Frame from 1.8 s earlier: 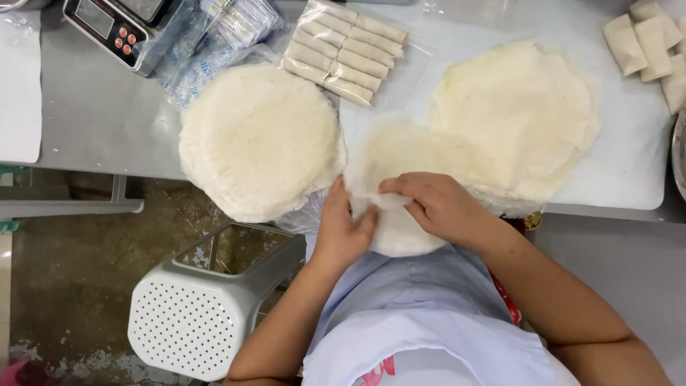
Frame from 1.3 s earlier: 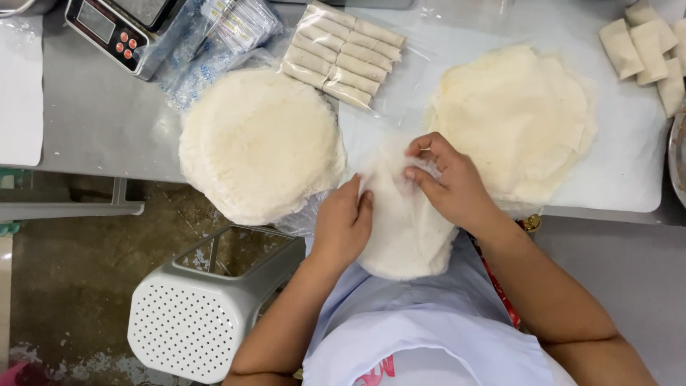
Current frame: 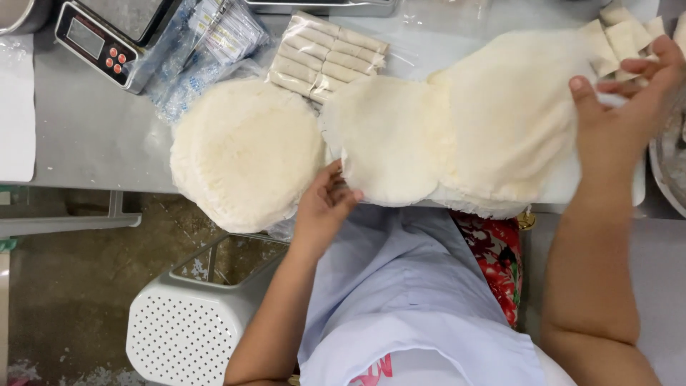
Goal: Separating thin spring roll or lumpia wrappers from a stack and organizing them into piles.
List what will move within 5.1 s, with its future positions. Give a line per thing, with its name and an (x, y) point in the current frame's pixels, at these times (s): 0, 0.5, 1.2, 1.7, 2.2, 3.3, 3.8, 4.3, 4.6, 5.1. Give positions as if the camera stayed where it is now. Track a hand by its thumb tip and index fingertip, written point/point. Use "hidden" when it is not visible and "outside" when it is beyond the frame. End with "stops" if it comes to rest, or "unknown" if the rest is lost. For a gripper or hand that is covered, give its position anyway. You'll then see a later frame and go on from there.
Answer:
thin round wrapper: (514, 107) (497, 120) (497, 120) (497, 120) (497, 120) hidden hidden hidden hidden hidden
thin round wrapper: (381, 139) (386, 150) (412, 175) (524, 128) (552, 118) (501, 123) stops
thin round wrapper: hidden hidden (384, 214) (324, 186) (260, 180) (256, 147) hidden hidden hidden hidden
small stack of wrappers: hidden hidden hidden hidden hidden hidden (249, 119) (259, 131) (299, 155) (295, 164)
left hand: (354, 188)/(343, 158) (361, 196)/(356, 164) (366, 167)/(366, 169) (291, 156)/(308, 159) (236, 140)/(261, 129) (287, 205)/(283, 171) (202, 142)/(227, 154) (186, 171)/(225, 147) (257, 195)/(254, 191) (269, 196)/(270, 186)
right hand: (570, 84)/(637, 48) (390, 178)/(382, 175) (406, 151)/(425, 150) (587, 68)/(595, 81) (586, 86)/(577, 42) (424, 135)/(428, 123) (301, 131)/(322, 90) (285, 210)/(283, 161) (314, 233)/(294, 188) (337, 170)/(352, 193)

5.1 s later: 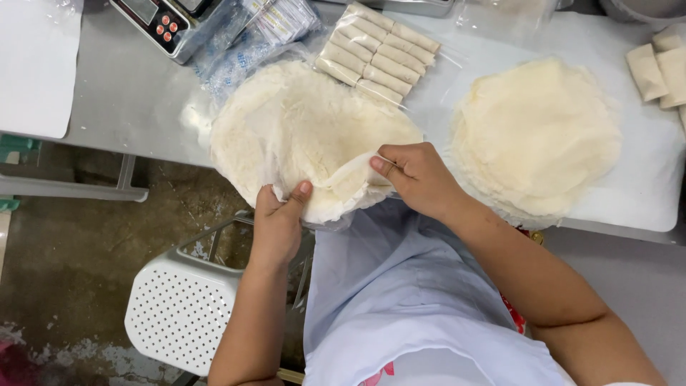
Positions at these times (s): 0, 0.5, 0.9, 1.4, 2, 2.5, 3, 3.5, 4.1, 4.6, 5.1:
small stack of wrappers: (338, 150) (349, 154) (345, 153) (356, 146) (349, 153) (355, 155) (355, 170) (393, 186) (384, 160) (429, 152) (380, 145)
left hand: (309, 179)/(308, 170) (319, 201)/(319, 184) (321, 200)/(308, 186) (318, 184)/(322, 174) (313, 160)/(314, 144) (324, 176)/(318, 164) (317, 158)/(318, 153) (340, 178)/(344, 170) (353, 182)/(347, 160) (323, 210)/(358, 143) (321, 166)/(341, 169)
right hand: (378, 161)/(389, 185) (350, 185)/(357, 178) (349, 184)/(361, 172) (341, 186)/(357, 154) (359, 150)/(355, 141) (372, 132)/(380, 142) (387, 152)/(392, 157) (426, 164)/(431, 163) (429, 175)/(435, 168) (474, 150)/(484, 147) (394, 199)/(412, 162)

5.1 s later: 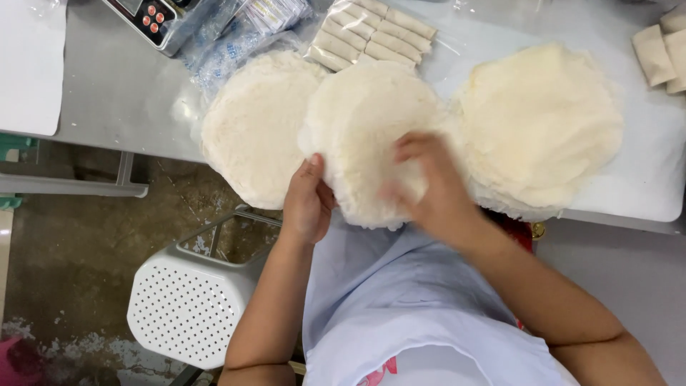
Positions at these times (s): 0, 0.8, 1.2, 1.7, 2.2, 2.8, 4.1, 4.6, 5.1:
small stack of wrappers: (375, 139) (395, 150) (398, 157) (467, 155) (469, 149) (435, 136) (440, 140) stops
small stack of wrappers: hidden hidden hidden (338, 118) (273, 103) (278, 118) (295, 122) stops
left hand: (315, 162)/(336, 164) (375, 176)/(383, 153) (375, 162)/(368, 134) (313, 136)/(296, 124) (244, 121)/(219, 107) (256, 132)/(247, 126) (287, 146)/(269, 139) (306, 168)/(289, 145) (331, 183)/(309, 161)
right hand: (388, 196)/(405, 158) (399, 175)/(415, 182) (412, 149)/(418, 160) (497, 122)/(502, 106) (525, 114)/(532, 107) (376, 134)/(365, 121) (336, 211)/(320, 167) (336, 163)/(340, 170) (332, 169)/(338, 169)

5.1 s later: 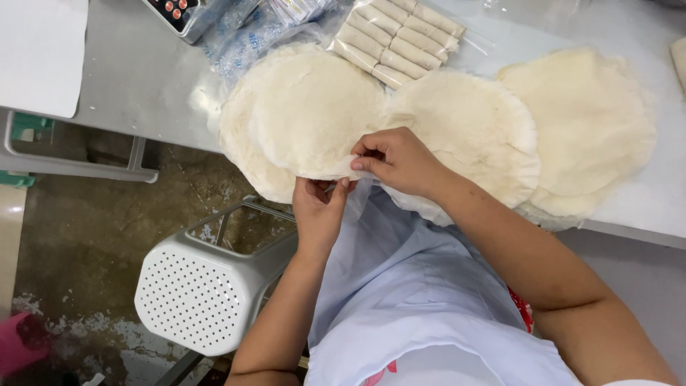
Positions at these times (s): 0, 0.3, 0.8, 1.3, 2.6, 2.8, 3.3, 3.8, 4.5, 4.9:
small stack of wrappers: (318, 113) (317, 112) (319, 113) (319, 114) (318, 107) (319, 107) (318, 108) (315, 109) (316, 111) (293, 112)
torn thin wrapper: hidden hidden hidden hidden hidden hidden hidden hidden (417, 123) (450, 118)
left hand: (348, 179)/(326, 155) (320, 172)/(312, 157) (321, 173)/(300, 148) (339, 178)/(314, 156) (335, 172)/(318, 144) (331, 174)/(316, 146) (325, 165)/(327, 166) (318, 169)/(319, 159) (308, 165)/(307, 149) (320, 156)/(290, 128)
right hand: (351, 164)/(356, 164) (344, 177)/(352, 165) (349, 158)/(356, 162) (356, 174)/(357, 173) (347, 153)/(347, 146) (338, 160)/(344, 158) (353, 140)/(342, 127) (351, 158)/(360, 124) (447, 99)/(455, 93) (484, 78)/(478, 77)

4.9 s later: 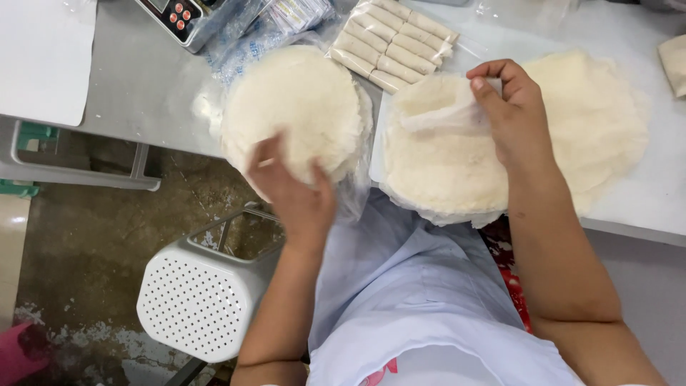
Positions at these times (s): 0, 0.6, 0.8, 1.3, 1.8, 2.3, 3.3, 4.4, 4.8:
small stack of wrappers: (450, 148) (450, 148) (454, 149) (453, 157) (457, 91) (442, 146) (448, 166) (438, 174) (413, 147)
torn thin wrapper: (445, 120) (457, 109) (443, 111) (444, 137) (432, 123) (422, 147) (429, 157) (461, 147) (498, 135)
left hand: (318, 158)/(290, 131) (406, 120)/(396, 89) (415, 108)/(417, 92) (408, 103)/(419, 103) (410, 157)/(394, 125) (383, 176)/(384, 148) (402, 175)/(398, 134) (396, 171)/(397, 137) (396, 153)/(400, 107)
right hand: (477, 81)/(471, 80) (449, 95)/(467, 101) (435, 102)/(450, 100) (454, 113)/(462, 113) (430, 134)/(426, 137) (404, 145)/(412, 146) (412, 152)/(420, 148) (467, 121)/(487, 128) (508, 100)/(503, 85)

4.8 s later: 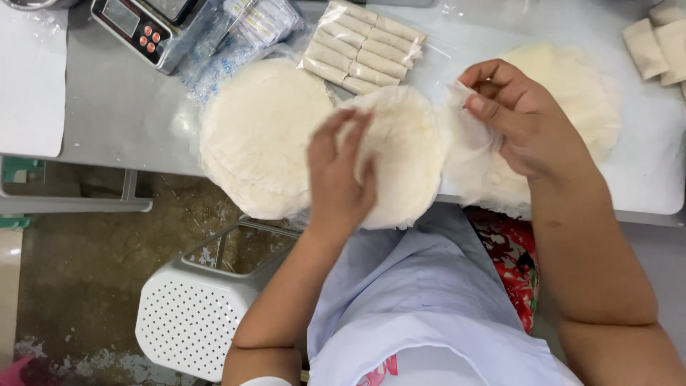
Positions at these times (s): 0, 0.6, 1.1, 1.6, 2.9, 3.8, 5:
small stack of wrappers: (388, 155) (388, 155) (388, 155) (388, 155) (407, 202) (384, 123) (371, 133)
torn thin wrapper: (469, 134) (603, 110) (540, 123) stops
left hand: (371, 160)/(370, 114) (472, 161)/(471, 139) (458, 130)/(502, 105) (502, 121)/(502, 103) (379, 240)/(320, 190) (286, 184)/(316, 153) (359, 196)/(335, 166)
right hand: (475, 98)/(469, 84) (671, 82)/outside (587, 148)/(578, 163) (593, 115)/(584, 96) (476, 175)/(461, 169) (460, 116)/(450, 109) (374, 176)/(385, 175)

